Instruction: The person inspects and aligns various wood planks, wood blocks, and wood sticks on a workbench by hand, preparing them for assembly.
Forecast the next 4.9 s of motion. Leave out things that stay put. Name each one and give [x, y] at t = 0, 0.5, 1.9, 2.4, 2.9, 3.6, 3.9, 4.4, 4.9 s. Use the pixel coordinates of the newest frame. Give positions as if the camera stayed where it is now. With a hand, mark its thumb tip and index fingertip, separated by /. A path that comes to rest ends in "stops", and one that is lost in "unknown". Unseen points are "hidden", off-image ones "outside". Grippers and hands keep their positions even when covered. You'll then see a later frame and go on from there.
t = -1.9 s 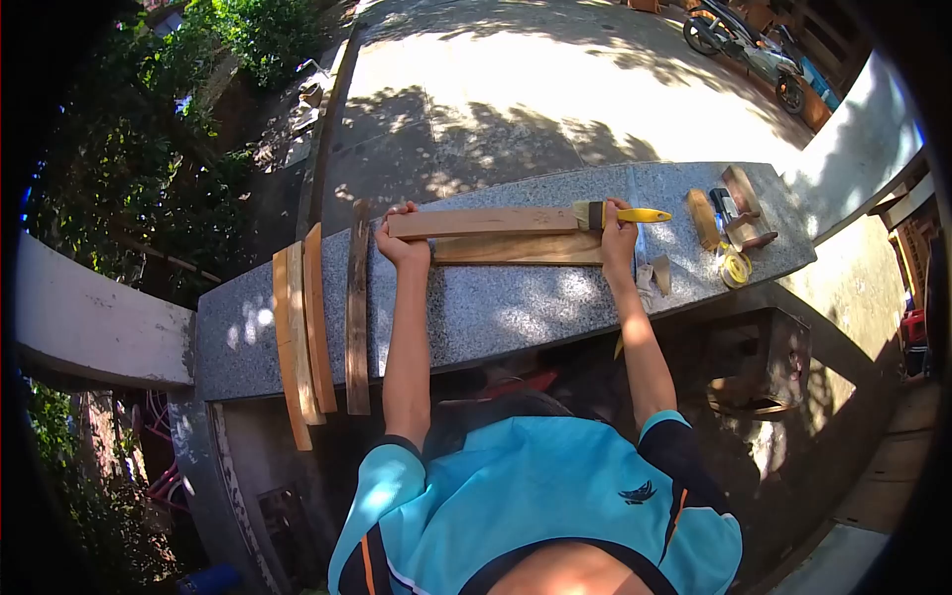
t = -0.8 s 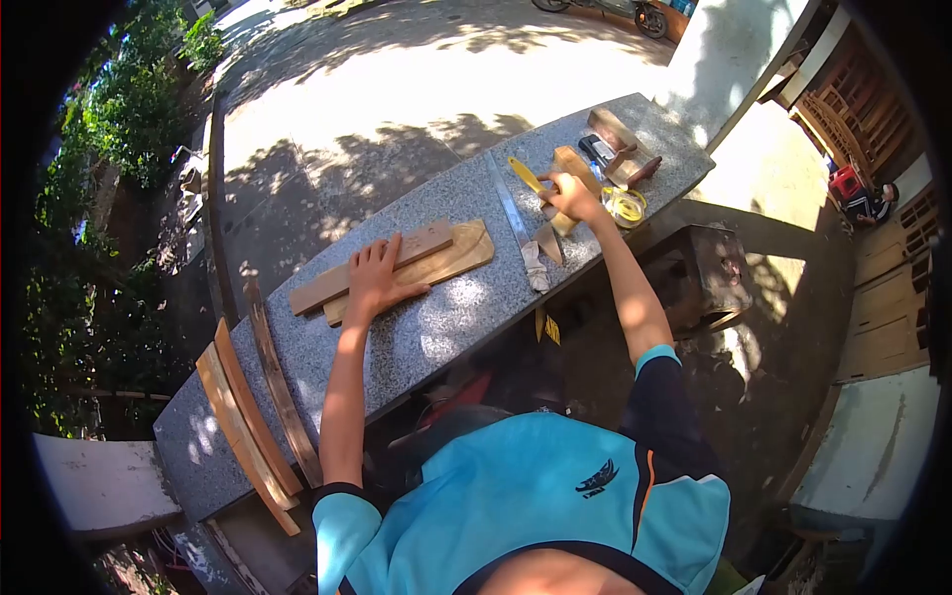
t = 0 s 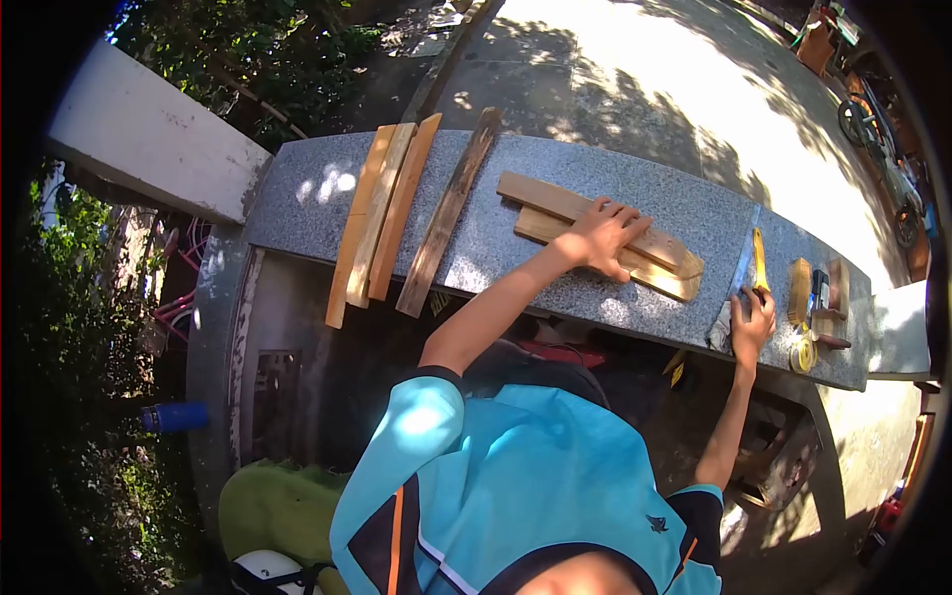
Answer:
narrow reddish wood plank: [598, 216] [591, 217] [598, 218] [601, 226] [555, 265] [552, 255] [561, 248] stops
wide yellowish wood plank: [616, 259] [616, 259] [616, 259] [616, 259] [606, 234] [610, 207] stops
dark weathered wood stick: [449, 208] [445, 215] [339, 210] stops
wooden-handled chisel: hidden hidden [594, 275] [707, 268] [659, 238] [665, 205] [615, 261] [576, 228] [630, 230]
short thick wood block: [799, 292] [799, 292] [799, 292] [799, 292] [799, 292] [799, 292] [799, 292] [801, 290] [687, 264]
left hand: [623, 276]/[647, 219] [469, 218]/[445, 190] [557, 214]/[566, 183] [646, 275]/[663, 235] [603, 308]/[621, 274] [604, 286]/[619, 254] [630, 275]/[643, 249] [573, 184]/[594, 197] [642, 203]/[650, 222]
right hand: [735, 300]/[747, 290] [743, 297]/[750, 294] [578, 299]/[576, 277] [687, 274]/[699, 268] [628, 260]/[663, 241] [651, 207]/[675, 210] [613, 281]/[618, 271] [788, 291]/[803, 282] [690, 280]/[693, 264]

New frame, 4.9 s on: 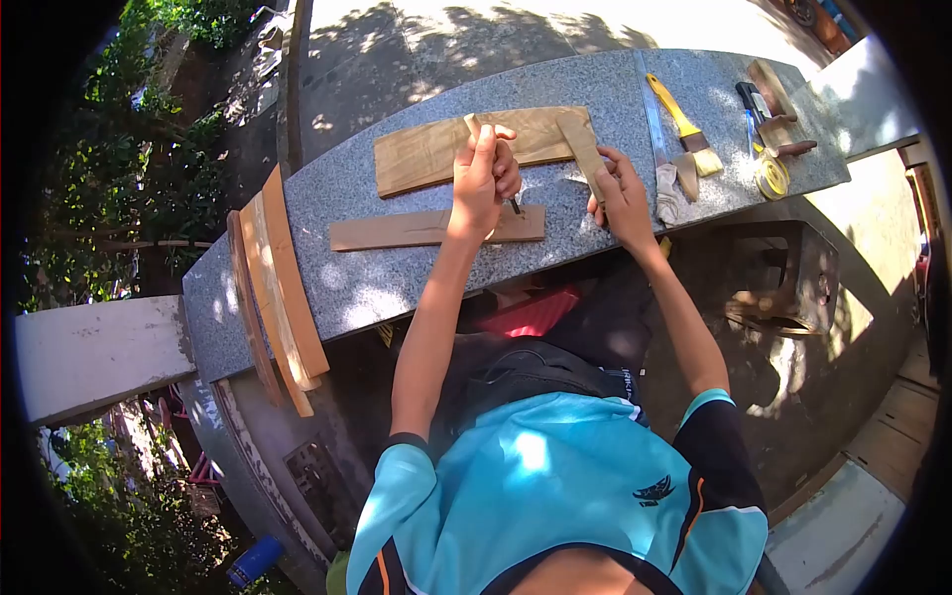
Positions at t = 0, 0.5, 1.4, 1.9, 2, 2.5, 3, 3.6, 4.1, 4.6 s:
wooden-handled chisel: [492, 164] [533, 167] [523, 167] [471, 181] [472, 179] [461, 186] [506, 163] [468, 177] stops
short thick wood block: [586, 156] [586, 154] [584, 154] [584, 153] [584, 154] [582, 157] [584, 156] [563, 143] [373, 24] [399, 56]
left hand: [486, 128]/[510, 142] [546, 152]/[549, 159] [537, 144]/[548, 161] [443, 144]/[466, 161] [448, 141]/[471, 158] [432, 155]/[454, 168] [517, 137]/[517, 152] [464, 151]/[475, 166] [470, 160]/[479, 173] [469, 159]/[477, 173]
right hand: [599, 172]/[594, 152] [602, 165]/[596, 148] [598, 166]/[594, 150] [598, 167]/[594, 150] [598, 167]/[594, 151] [598, 168]/[594, 151] [598, 169]/[595, 151] [585, 151]/[568, 139] [406, 82]/[390, 40] [412, 51]/[415, 33]

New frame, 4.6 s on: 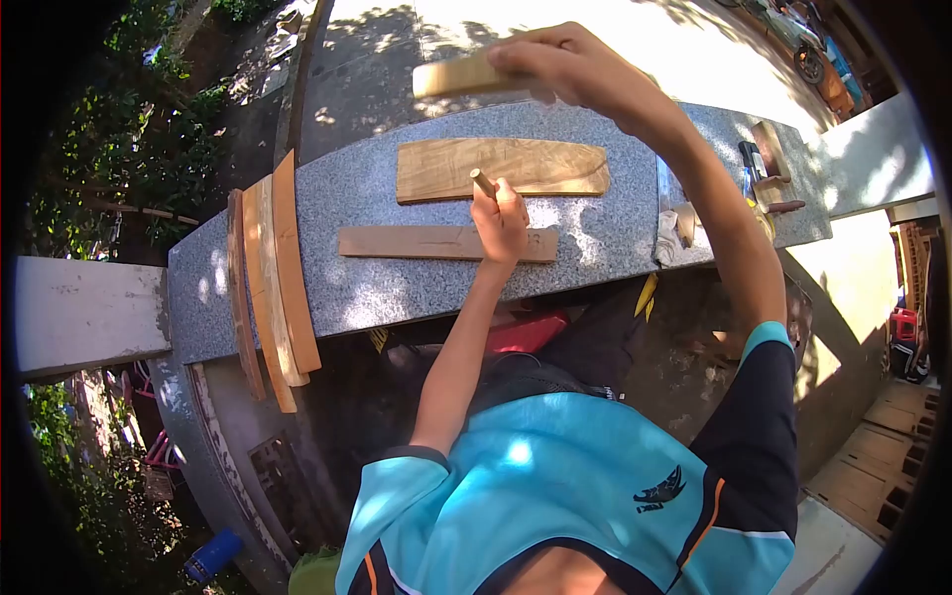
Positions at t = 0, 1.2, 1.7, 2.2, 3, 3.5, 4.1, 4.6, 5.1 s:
wooden-handled chisel: [497, 201] [490, 196] [489, 212] [530, 186] [549, 192] [546, 193] [550, 204] stops
short thick wood block: [479, 74] [416, 32] [565, 178] [568, 177] [565, 173] [566, 175] [563, 174] [716, 127] [632, 156]
left hand: [501, 181]/[505, 196] [497, 179]/[504, 195] [481, 182]/[483, 210] [541, 161]/[525, 189] [569, 186]/[546, 196] [566, 188]/[544, 200] [574, 202]/[557, 213] [581, 202]/[556, 212] [584, 203]/[565, 216]
right hand: [493, 74]/[488, 54] [435, 34]/[435, 23] [579, 198]/[578, 178] [575, 194]/[575, 179] [573, 196]/[575, 179] [574, 196]/[576, 176] [575, 198]/[575, 177] [717, 170]/[721, 118] [670, 162]/[652, 135]

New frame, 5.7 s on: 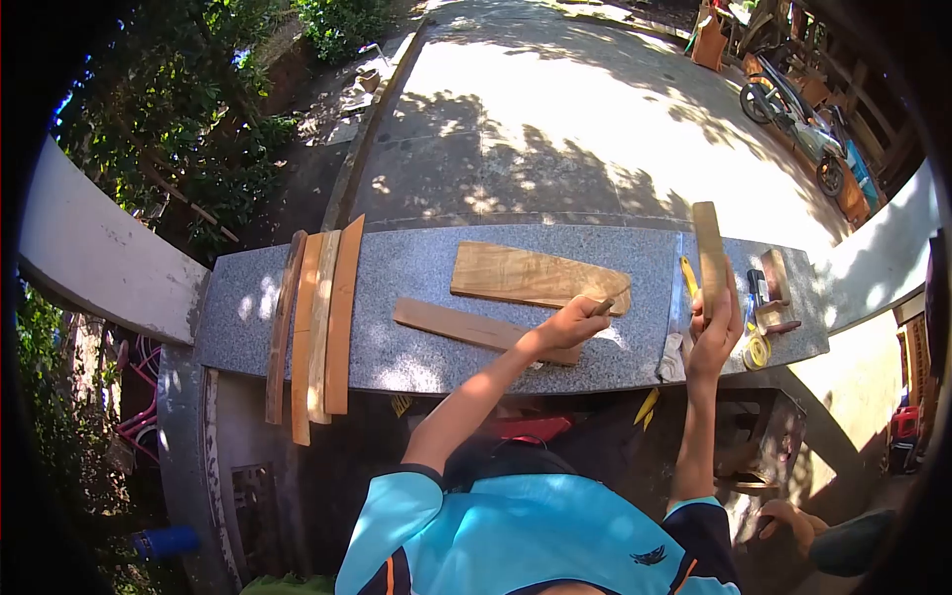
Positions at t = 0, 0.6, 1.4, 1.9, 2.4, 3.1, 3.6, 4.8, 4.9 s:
wooden-handled chisel: [588, 317] [591, 316] [592, 312] [541, 288] [553, 319] [562, 322] stops
short thick wood block: [711, 260] [734, 284] [630, 309] [614, 305] [612, 305] [611, 303] [615, 289] [567, 318] [571, 312]
left hand: [607, 323]/[592, 335] [614, 322]/[597, 330] [612, 309]/[597, 318] [531, 264]/[539, 272] [558, 309]/[566, 315] [573, 317]/[578, 322] [580, 326]/[575, 337] stops
right hand: [723, 289]/[719, 262] [710, 298]/[707, 273] [631, 326]/[634, 311] [608, 319]/[622, 308] [614, 315]/[619, 303] [612, 314]/[616, 302] [617, 316]/[626, 287] [580, 352]/[584, 302] [583, 350]/[587, 293]

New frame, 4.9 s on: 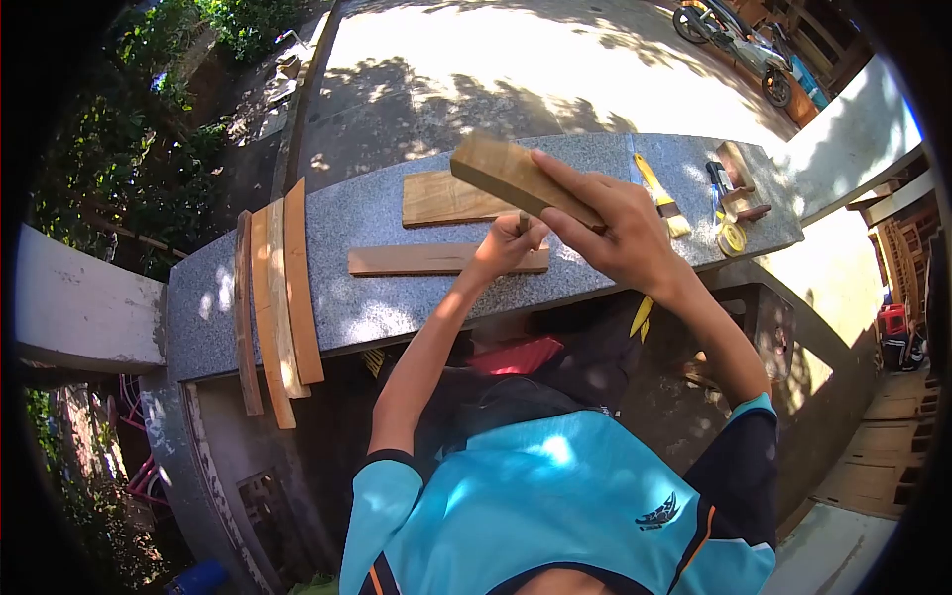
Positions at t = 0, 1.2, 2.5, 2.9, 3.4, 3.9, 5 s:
wooden-handled chisel: [522, 232] hidden [506, 202] [510, 199] [504, 204] stops
short thick wood block: [528, 184] [467, 229] [555, 215] [565, 209] [564, 208] [561, 207] [499, 138]
left hand: [544, 226]/[540, 239] [526, 264]/[509, 273] [505, 177]/[516, 173] [509, 174]/[522, 177] [504, 181]/[510, 204] [515, 206]/[510, 220] [519, 212]/[514, 225]
right hand: [551, 225]/[540, 160] [512, 257]/[467, 206] [566, 228]/[566, 214] [570, 224]/[572, 212] [566, 220]/[572, 210] [560, 225]/[569, 211] [504, 109]/[506, 107]

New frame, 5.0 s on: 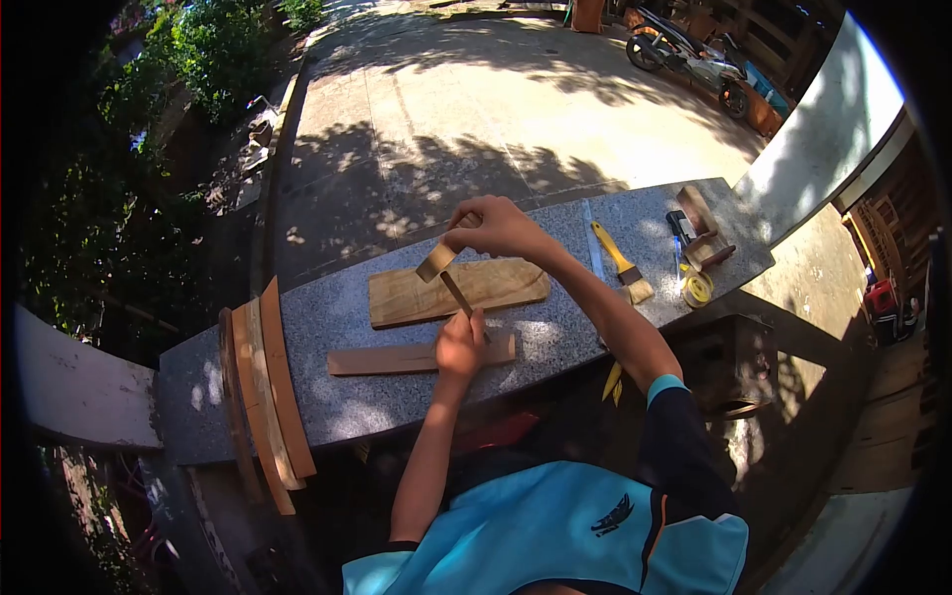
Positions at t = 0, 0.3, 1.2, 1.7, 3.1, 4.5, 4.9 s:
wooden-handled chisel: [466, 308] [467, 307] [474, 306] [472, 307] [475, 307] [486, 341] [494, 341]
short thick wood block: [448, 248] [438, 252] [448, 253] [470, 155] [453, 218] [498, 282] [502, 283]
left hand: [477, 311]/[475, 321] [478, 311]/[475, 321] [483, 309]/[478, 323] [485, 310]/[479, 324] [485, 312]/[477, 323] [488, 350]/[486, 337] [489, 350]/[487, 340]
right hand: [449, 220]/[452, 213] [441, 234]/[448, 227] [442, 214]/[456, 205] [452, 193]/[469, 193] [459, 195]/[473, 197] [516, 291]/[517, 293] [517, 289]/[518, 295]

